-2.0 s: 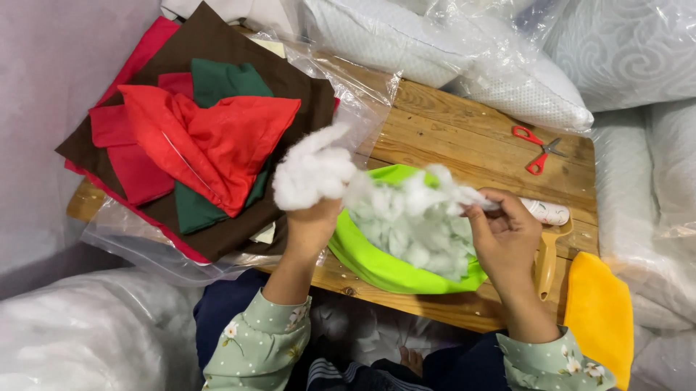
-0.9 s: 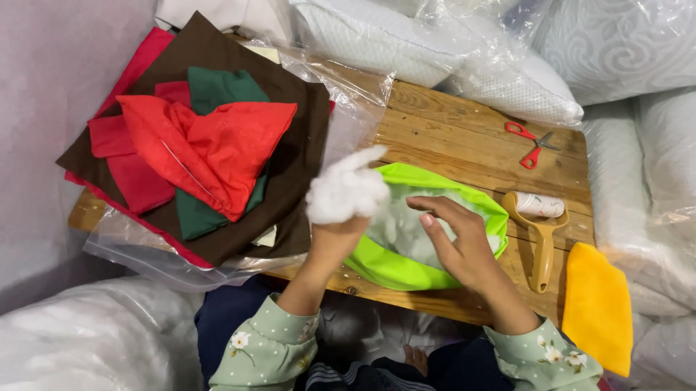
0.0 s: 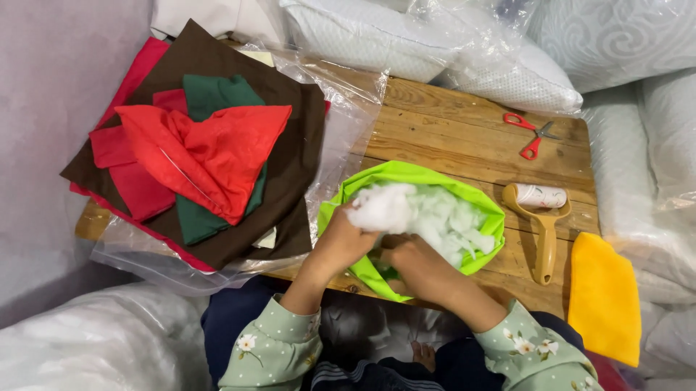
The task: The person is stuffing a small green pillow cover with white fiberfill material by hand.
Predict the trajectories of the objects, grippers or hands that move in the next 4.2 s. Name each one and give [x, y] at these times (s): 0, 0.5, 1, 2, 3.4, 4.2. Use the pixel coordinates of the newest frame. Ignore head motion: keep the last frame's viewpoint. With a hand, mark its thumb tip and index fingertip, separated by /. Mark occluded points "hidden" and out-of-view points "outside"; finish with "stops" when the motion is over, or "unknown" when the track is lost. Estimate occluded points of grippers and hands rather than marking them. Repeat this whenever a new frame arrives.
white fiberfill clump: [382, 207] [399, 219] [404, 220] [405, 221] [405, 225] hidden
left hand: [375, 222]/[375, 198] [412, 250]/[406, 205] [399, 221]/[412, 209] [393, 233]/[400, 219] [395, 231]/[413, 177] [377, 238]/[399, 211]
right hand: [387, 280]/[380, 265] [409, 238]/[418, 186] [442, 220]/[432, 213] [416, 251]/[412, 213] [420, 223]/[409, 221] [424, 228]/[425, 209]

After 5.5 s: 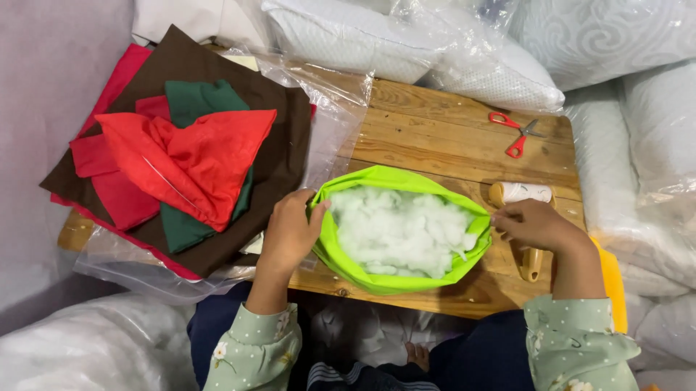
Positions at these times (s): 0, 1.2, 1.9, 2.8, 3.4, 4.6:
lime green pillow cover: [400, 229] [417, 227] [406, 242] [410, 226] [423, 233] [418, 222]
left hand: [327, 203]/[317, 204] [303, 180]/[300, 176] [308, 215]/[316, 201] [299, 226]/[305, 161] [325, 241]/[337, 171] outside/[266, 388]
right hand: [492, 217]/[501, 231] [532, 205]/[560, 224] [495, 234]/[509, 224] [535, 240]/[501, 210] [531, 240]/[504, 183] [417, 208]/[410, 197]

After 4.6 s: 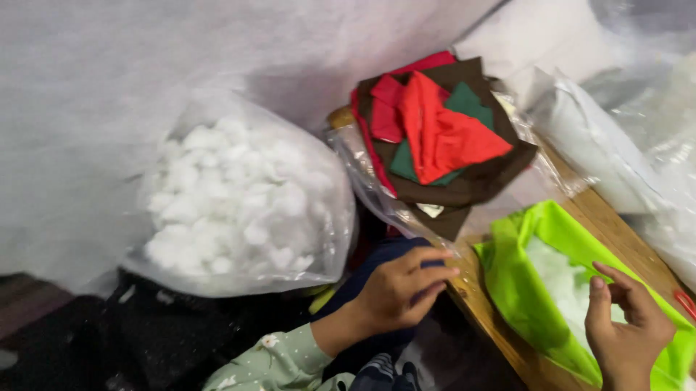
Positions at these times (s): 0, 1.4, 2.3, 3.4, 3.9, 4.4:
white fiberfill clump: hidden [414, 193] [575, 267] [580, 248] [552, 251] [554, 245]
left hand: [440, 284]/[457, 272] [342, 244]/[269, 179] [589, 286]/[589, 256] [593, 268]/[598, 250] [560, 267]/[569, 246] [563, 258]/[577, 236]
right hand: [601, 278]/[601, 267] [413, 187]/[433, 174] [596, 288]/[613, 271] [616, 338]/[645, 308] [614, 319]/[623, 306] [607, 300]/[619, 280]

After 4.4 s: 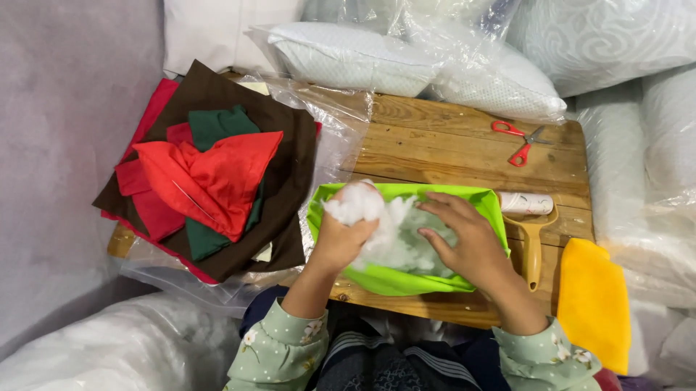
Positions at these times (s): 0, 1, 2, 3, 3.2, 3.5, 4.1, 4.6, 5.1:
white fiberfill clump: [361, 213] [353, 215] [360, 214] [387, 230] [385, 227] [341, 211] [384, 223] [374, 223] [359, 220]
left hand: [375, 219]/[371, 188] [370, 214]/[356, 188] [371, 225]/[367, 188] [402, 242]/[398, 212] [383, 241]/[383, 208] [353, 211]/[337, 187] [389, 242]/[388, 200] [379, 232]/[380, 212] [372, 212]/[363, 194]
right hand: [425, 229]/[419, 206] [404, 238]/[401, 227] [456, 223]/[450, 221] [416, 240]/[409, 234] [435, 235]/[429, 231] [462, 235]/[451, 225] [446, 237]/[420, 216] [454, 221]/[440, 218] [450, 240]/[433, 225]

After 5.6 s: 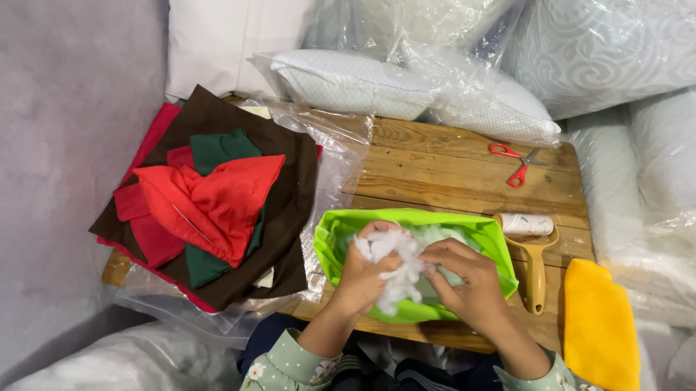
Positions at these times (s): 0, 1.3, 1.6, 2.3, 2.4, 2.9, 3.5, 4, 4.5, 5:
white fiberfill clump: [391, 258] [368, 245] [381, 250] [349, 233] [345, 227] [389, 251] [401, 266] [340, 239] [382, 251] [403, 276]
left hand: [400, 258]/[398, 235] [376, 224]/[370, 217] [394, 235]/[384, 225] [363, 218]/[354, 208] [351, 215]/[346, 206] [398, 246]/[390, 224] [396, 262]/[409, 250] [351, 230]/[353, 216] [394, 249]/[394, 228] [426, 277]/[418, 240]
right hand: [425, 266]/[419, 261] [414, 266]/[405, 258] [430, 261]/[421, 243] [455, 249]/[453, 246] [438, 260]/[436, 244] [444, 244]/[439, 229] [451, 251]/[445, 252] [492, 235]/[496, 231] [422, 250]/[415, 237] [429, 262]/[419, 264]

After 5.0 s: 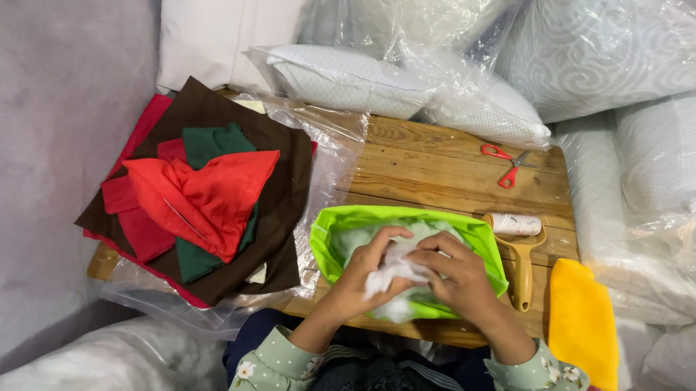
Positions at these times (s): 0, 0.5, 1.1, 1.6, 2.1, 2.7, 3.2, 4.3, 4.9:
white fiberfill clump: [394, 274] [359, 245] [369, 265] [372, 245] [395, 259] [407, 259] [371, 242] [417, 248] [403, 262]
left hand: [417, 274]/[410, 238] [380, 230]/[376, 222] [384, 251]/[380, 241] [380, 246]/[370, 215] [405, 253]/[408, 230] [392, 257]/[396, 249] [376, 243]/[374, 220] [369, 246]/[382, 233] [380, 266]/[398, 256]
right hand: [420, 260]/[410, 262] [448, 256]/[440, 245] [423, 262]/[423, 261] [446, 264]/[437, 256] [432, 260]/[421, 250] [436, 255]/[432, 248] [439, 272]/[443, 252] [469, 233]/[464, 233] [411, 270]/[402, 250]

